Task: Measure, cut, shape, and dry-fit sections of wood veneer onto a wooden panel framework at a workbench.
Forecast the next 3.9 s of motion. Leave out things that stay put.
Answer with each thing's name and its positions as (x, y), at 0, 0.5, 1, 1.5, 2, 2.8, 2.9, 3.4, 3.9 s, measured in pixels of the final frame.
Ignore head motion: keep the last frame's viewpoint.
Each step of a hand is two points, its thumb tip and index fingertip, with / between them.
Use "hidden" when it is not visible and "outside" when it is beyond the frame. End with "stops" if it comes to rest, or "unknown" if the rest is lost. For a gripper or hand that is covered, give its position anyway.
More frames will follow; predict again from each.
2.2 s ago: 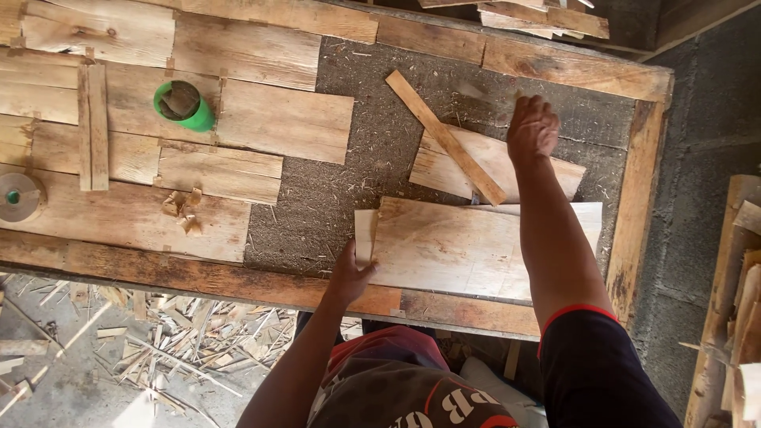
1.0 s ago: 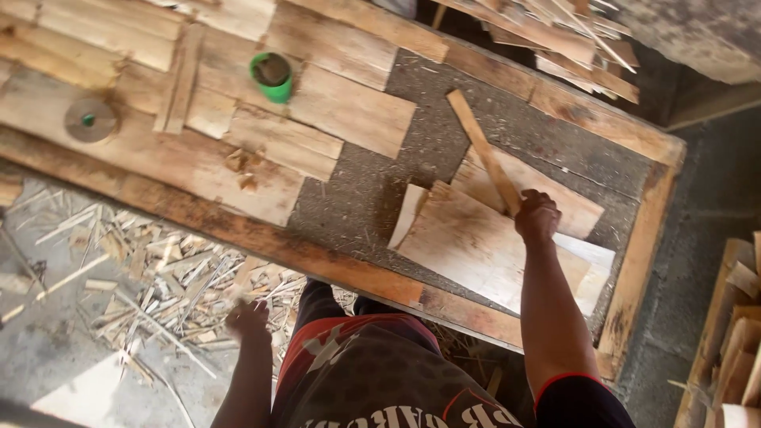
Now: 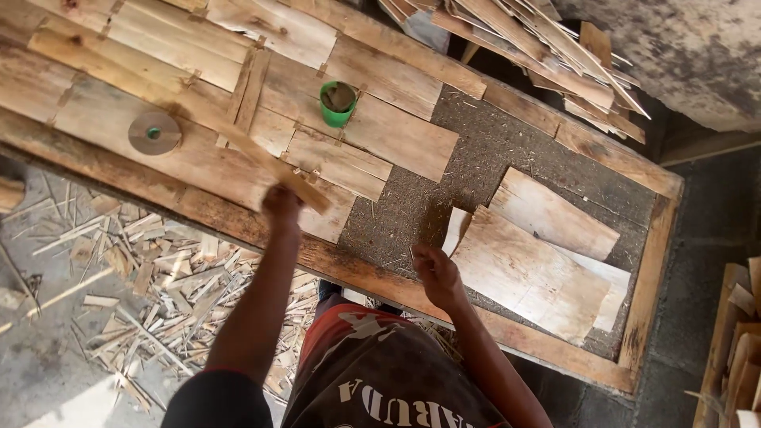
long narrow wooden strip: (246, 144) (192, 98) (208, 107) stops
tan veneer sheet with brown marks: (529, 275) (529, 275) (529, 275) (529, 275) (545, 270) (567, 192) (566, 191) (573, 181) (569, 175)
pale whitish veneer sheet: (606, 283) (606, 283) (606, 283) (606, 283) (601, 272) (632, 183) stops
red utility knife: hidden hidden hidden hidden hidden (532, 264) (528, 264) (561, 274) (559, 313)
left hand: (286, 179)/(295, 186) (230, 117)/(231, 111) (331, 155)/(326, 155) (441, 241)/(424, 231) (461, 244)/(461, 243) (459, 170)/(458, 162) (459, 169)/(458, 160) (482, 156)/(480, 151) (467, 158)/(469, 149)
right hand: (417, 263)/(414, 252) (451, 303)/(452, 297) (481, 298)/(483, 292) (519, 316)/(539, 320) (530, 320)/(546, 322) (516, 276)/(537, 269) (524, 278)/(536, 268) (564, 298)/(568, 281) (547, 309)/(540, 300)

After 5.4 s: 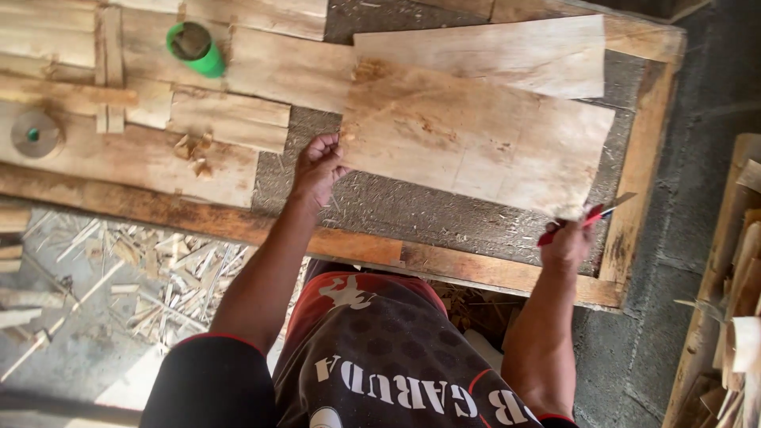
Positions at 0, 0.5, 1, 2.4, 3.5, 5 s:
tan veneer sheet with brown marks: (473, 139) (435, 219) (377, 196) (367, 173) stops
red utility knife: (585, 220) (562, 247) (485, 222) (475, 186) stops
left hand: (342, 146)/(342, 138) (317, 232)/(317, 223) (260, 226)/(258, 214) (276, 231)/(259, 214) stops
right hand: (573, 211)/(575, 210) (542, 239)/(542, 227) (465, 221)/(470, 218) (458, 189)/(461, 185) (454, 189)/(459, 190) (452, 188)/(457, 190)

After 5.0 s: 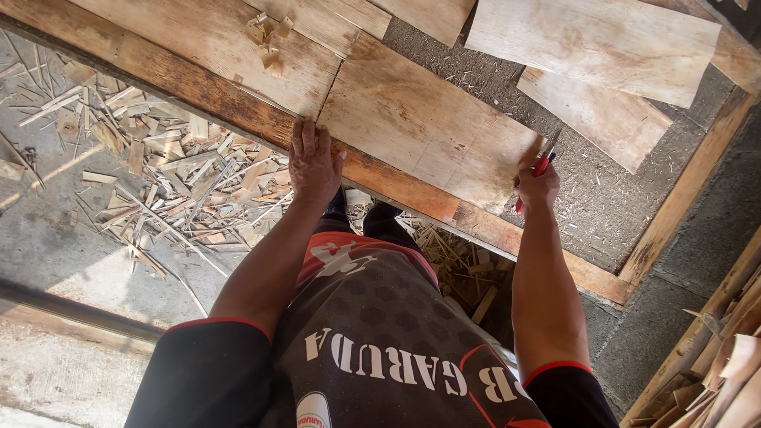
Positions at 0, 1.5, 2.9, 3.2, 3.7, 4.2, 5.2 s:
red utility knife: (541, 165) (536, 167) (535, 166) (533, 165) (534, 167) (537, 171) (518, 205)
left hand: (343, 153)/(321, 127) (341, 154)/(319, 128) (340, 152)/(336, 120) (340, 150)/(335, 118) (342, 151)/(337, 118) (338, 133)/(331, 117) (459, 196)/(477, 187)
right hand: (519, 162)/(524, 166) (516, 167)/(519, 168) (513, 163)/(516, 165) (512, 163)/(516, 166) (516, 163)/(519, 162) (516, 171)/(520, 165) (516, 214)/(517, 212)

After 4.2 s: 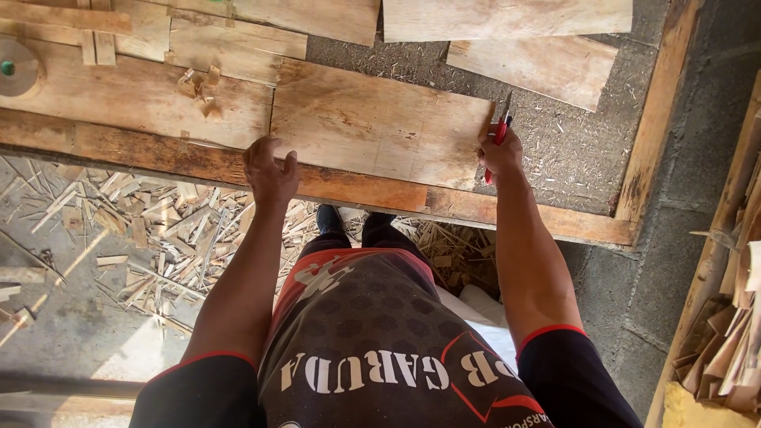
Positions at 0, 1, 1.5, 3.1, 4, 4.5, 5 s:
tan veneer sheet with brown marks: (380, 122) (372, 105) (368, 101) (365, 94) (362, 96) (364, 88) (363, 86)
red utility knife: (501, 133) (489, 173) (467, 167) (464, 166) (471, 155) (463, 162) (467, 150)
left hand: (294, 155)/(282, 142) (430, 180)/(446, 167) (439, 182)/(460, 154) (430, 174)/(456, 152) (432, 169)/(454, 150) (432, 167)/(455, 143) (431, 158)/(450, 147)
right hand: (480, 139)/(483, 133) (489, 182)/(490, 181) (478, 197)/(481, 158) (473, 204)/(474, 163) (480, 190)/(481, 153) (476, 192)/(473, 153) (483, 181)/(477, 146)

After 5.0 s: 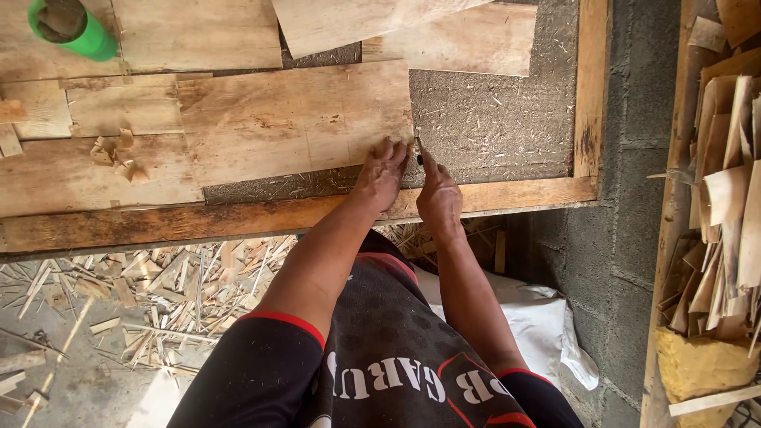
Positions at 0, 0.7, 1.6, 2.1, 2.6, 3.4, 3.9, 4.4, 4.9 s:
tan veneer sheet with brown marks: (297, 122) (295, 114) (294, 117) (295, 128) (301, 128) (342, 151) (350, 154) (329, 155) (323, 147)
red utility knife: (420, 158) (417, 154) (437, 167) (443, 127) (433, 127) (480, 147) (483, 154) (458, 152) (456, 148)
left hand: (385, 176)/(403, 158) (385, 172)/(404, 149) (381, 169)/(410, 146) (386, 191)/(401, 161) (243, 182)/(199, 167) (251, 210)/(221, 193) (252, 215)/(226, 197) (235, 211)/(209, 190) (242, 210)/(223, 195)
right hand: (444, 185)/(429, 151) (437, 188)/(426, 147) (453, 194)/(436, 156) (437, 156)/(426, 126) (419, 149)/(421, 126) (462, 169)/(465, 155) (466, 178)/(473, 163) (440, 171)/(449, 161) (443, 163)/(446, 158)

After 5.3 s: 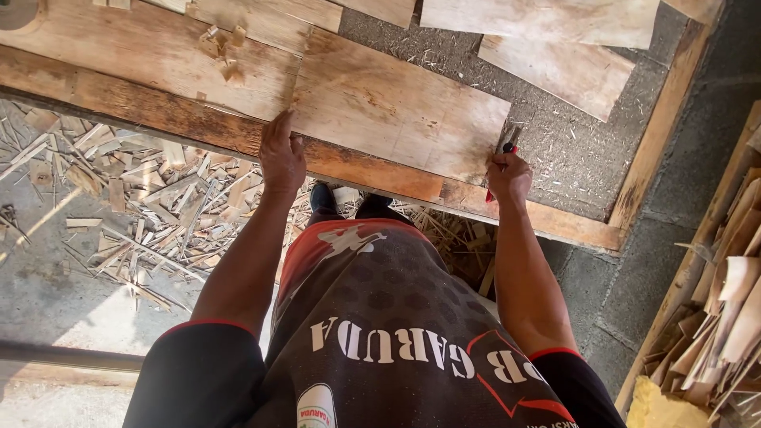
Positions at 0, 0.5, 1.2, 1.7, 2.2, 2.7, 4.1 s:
red utility knife: (508, 151) (512, 151) (518, 151) (520, 149) (531, 131) (524, 137) (537, 129)
left hand: (296, 139)/(291, 109) (304, 140)/(286, 123) (304, 141)/(292, 124) (303, 142)/(291, 123) (301, 149)/(294, 137) stops
right hand: (490, 163)/(493, 160) (492, 159)/(496, 158) (498, 155)/(501, 158) (500, 156)/(502, 157) (506, 149)/(514, 138) (498, 145)/(512, 140) (510, 142)/(511, 135)

